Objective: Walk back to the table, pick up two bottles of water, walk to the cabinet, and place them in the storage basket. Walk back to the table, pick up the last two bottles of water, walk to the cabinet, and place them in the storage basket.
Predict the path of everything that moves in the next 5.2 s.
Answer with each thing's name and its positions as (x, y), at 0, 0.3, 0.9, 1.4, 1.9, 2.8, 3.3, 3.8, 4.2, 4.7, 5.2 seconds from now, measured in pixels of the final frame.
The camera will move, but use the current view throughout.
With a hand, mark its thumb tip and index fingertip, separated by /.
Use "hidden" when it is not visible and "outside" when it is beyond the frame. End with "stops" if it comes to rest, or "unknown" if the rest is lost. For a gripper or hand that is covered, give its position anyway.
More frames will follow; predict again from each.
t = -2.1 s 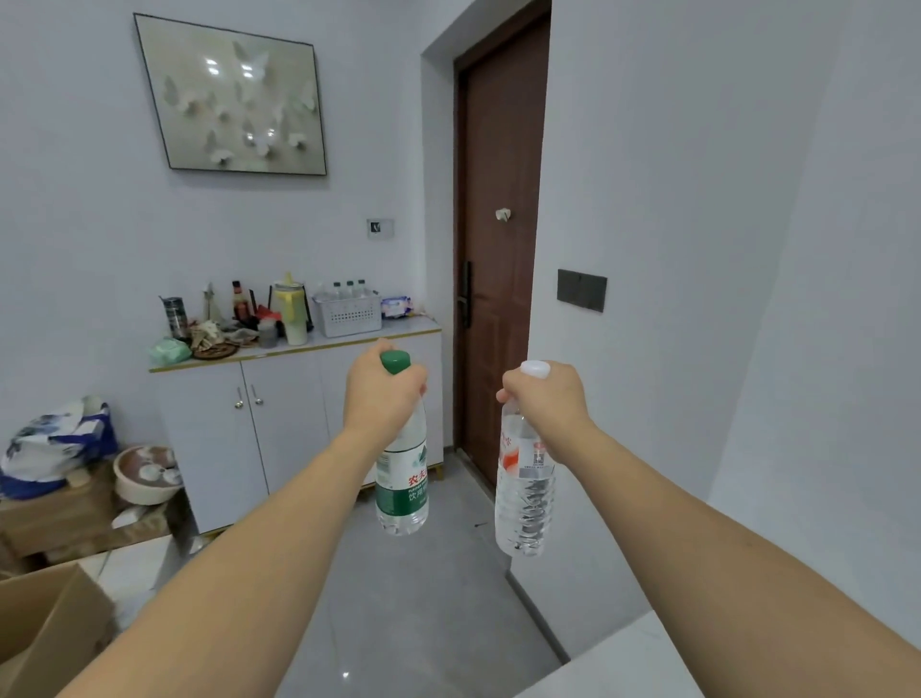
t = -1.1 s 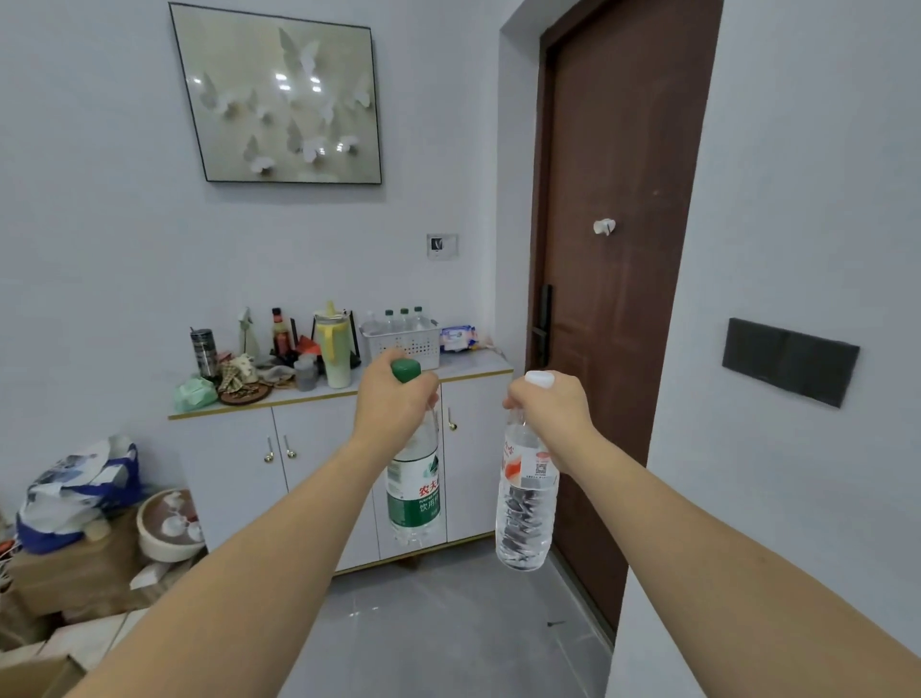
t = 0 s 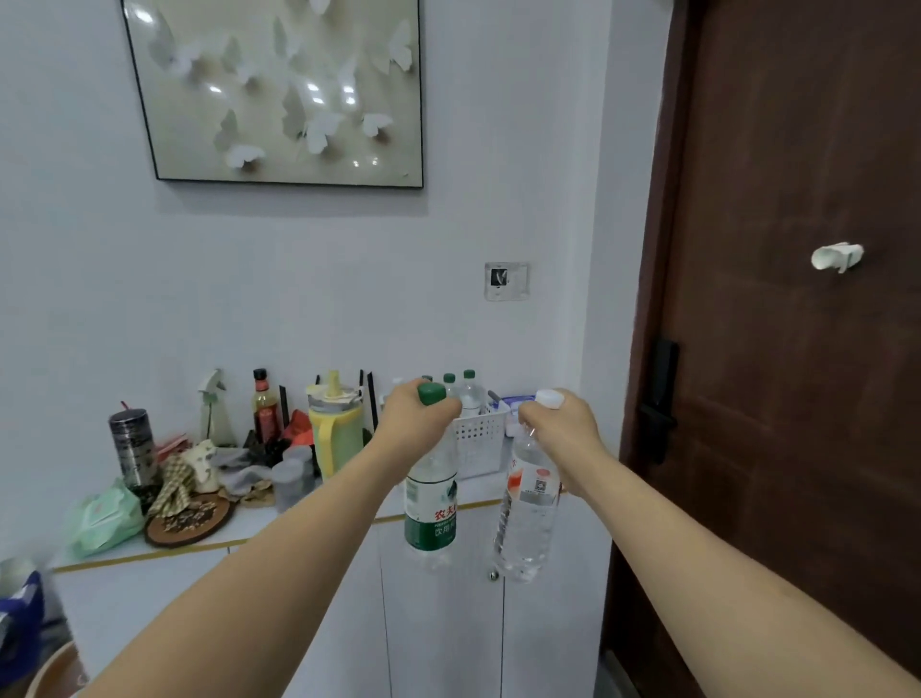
green-capped water bottle with green label: (430, 482) (438, 384) (408, 361) (404, 410) (406, 415) (415, 394) hidden hidden hidden hidden hidden
white-capped water bottle with red and white label: (530, 489) (504, 389) (437, 352) (426, 387) (427, 398) (438, 387) hidden hidden hidden hidden hidden
left hand: (452, 406)/(442, 408) (446, 335)/(426, 343) (421, 340)/(403, 340) (410, 404)/(402, 391) (410, 406)/(403, 397) (547, 352)/(540, 354) (880, 393)/(892, 370) unknown
right hand: (524, 414)/(531, 411) (497, 343)/(508, 341) (439, 327)/(451, 328) (418, 381)/(432, 377) (418, 395)/(428, 388) (600, 377)/(620, 361) outside unknown

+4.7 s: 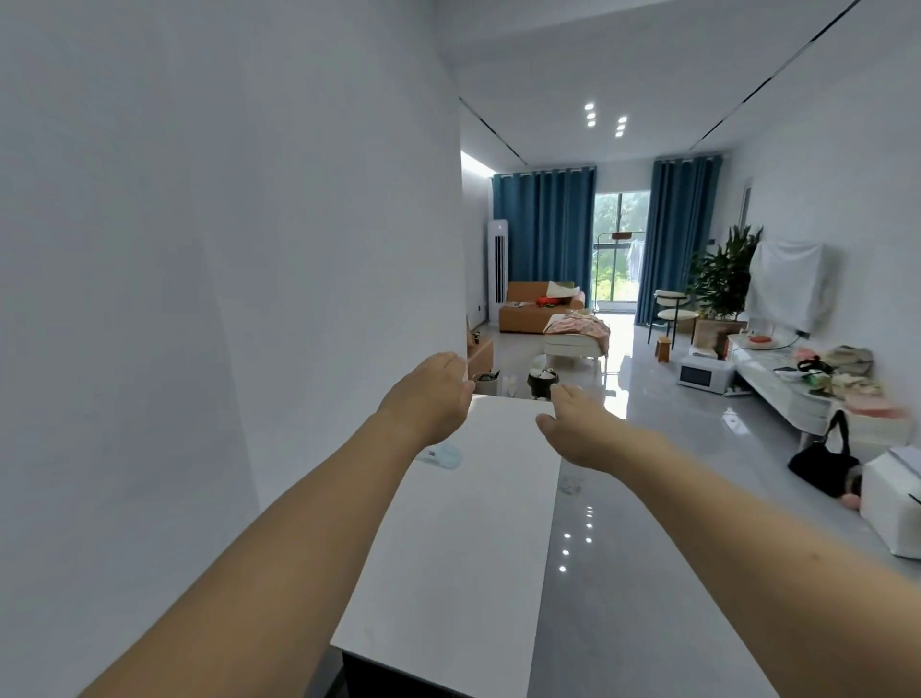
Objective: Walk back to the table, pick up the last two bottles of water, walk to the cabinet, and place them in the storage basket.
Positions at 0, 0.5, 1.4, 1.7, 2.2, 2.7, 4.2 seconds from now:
left hand: (464, 378)/(459, 371) (518, 353)/(511, 345) (593, 306)/(588, 308) (593, 304)/(589, 308) (560, 297)/(557, 301) (482, 311)/(474, 313) (398, 445)/(384, 440)
right hand: (540, 412)/(552, 395) (576, 376)/(580, 368) (630, 321)/(633, 319) (629, 315)/(631, 315) (591, 307)/(592, 307) (508, 314)/(505, 314) (412, 451)/(419, 455)

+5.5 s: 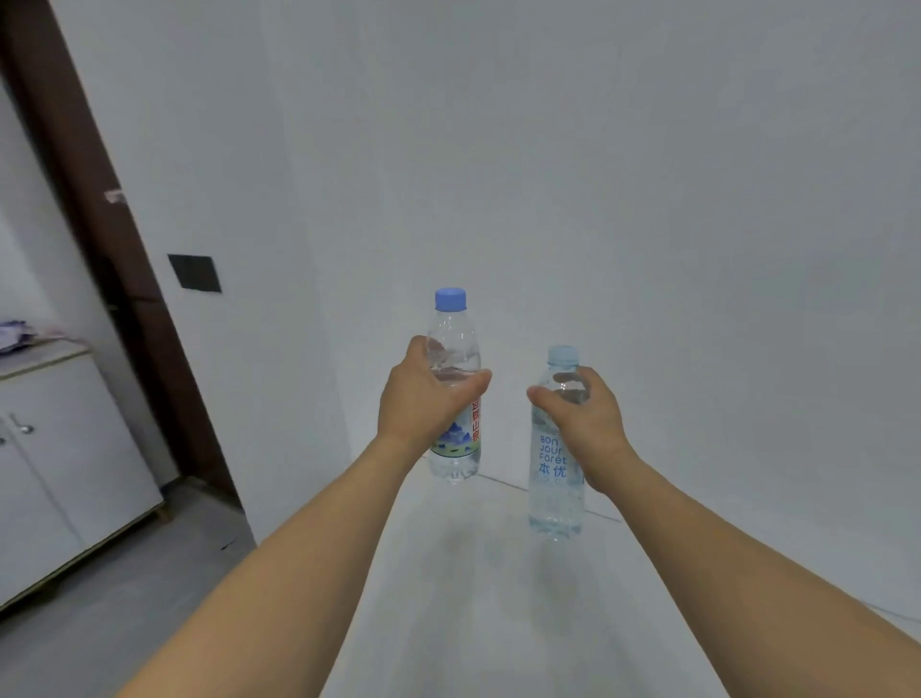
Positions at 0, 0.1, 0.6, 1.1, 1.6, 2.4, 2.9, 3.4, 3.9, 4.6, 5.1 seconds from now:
blue-capped water bottle with mountain label: (453, 386) (384, 387) outside outside outside outside outside outside outside outside outside
pale blue water bottle with light blue cap: (557, 446) (488, 438) (179, 480) outside outside outside outside outside outside outside outside
left hand: (483, 374)/(446, 353) (414, 371)/(372, 352) outside outside outside outside outside outside outside outside outside
right hand: (529, 387)/(549, 378) (461, 379)/(482, 363) (100, 390)/(116, 386) outside outside outside outside outside outside outside outside

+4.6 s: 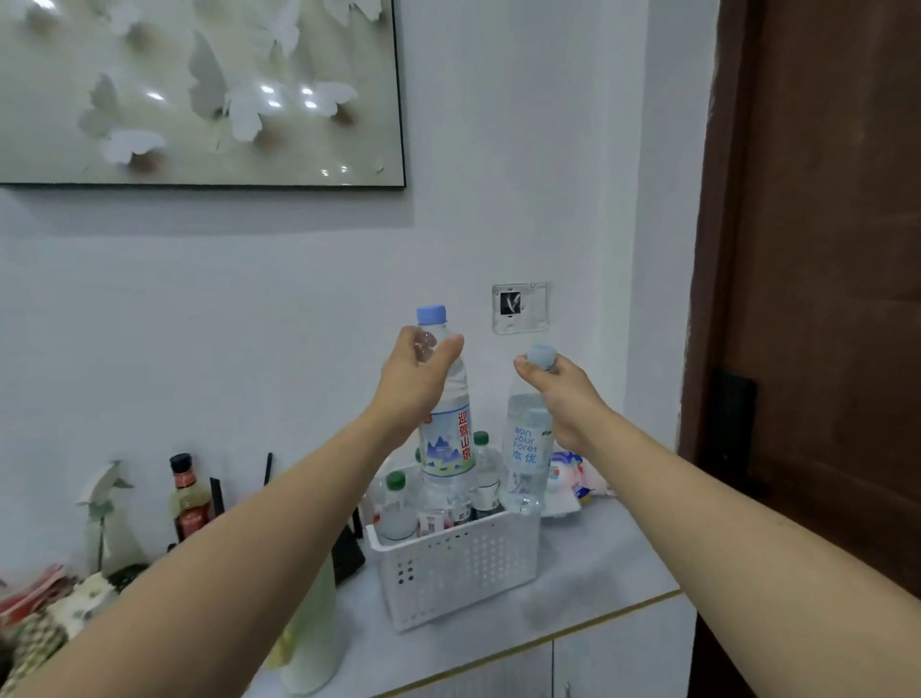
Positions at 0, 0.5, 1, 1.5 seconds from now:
blue-capped water bottle with mountain label: (443, 412) (468, 439) (470, 504) (470, 503)
pale blue water bottle with light blue cap: (530, 435) (507, 445) (500, 490) (502, 494)
left hand: (457, 333)/(440, 343) (485, 398)/(469, 388) (473, 493)/(465, 473) (474, 489)/(464, 466)
right hand: (513, 358)/(515, 361) (491, 398)/(495, 400) (483, 465)/(491, 460) (486, 467)/(489, 453)

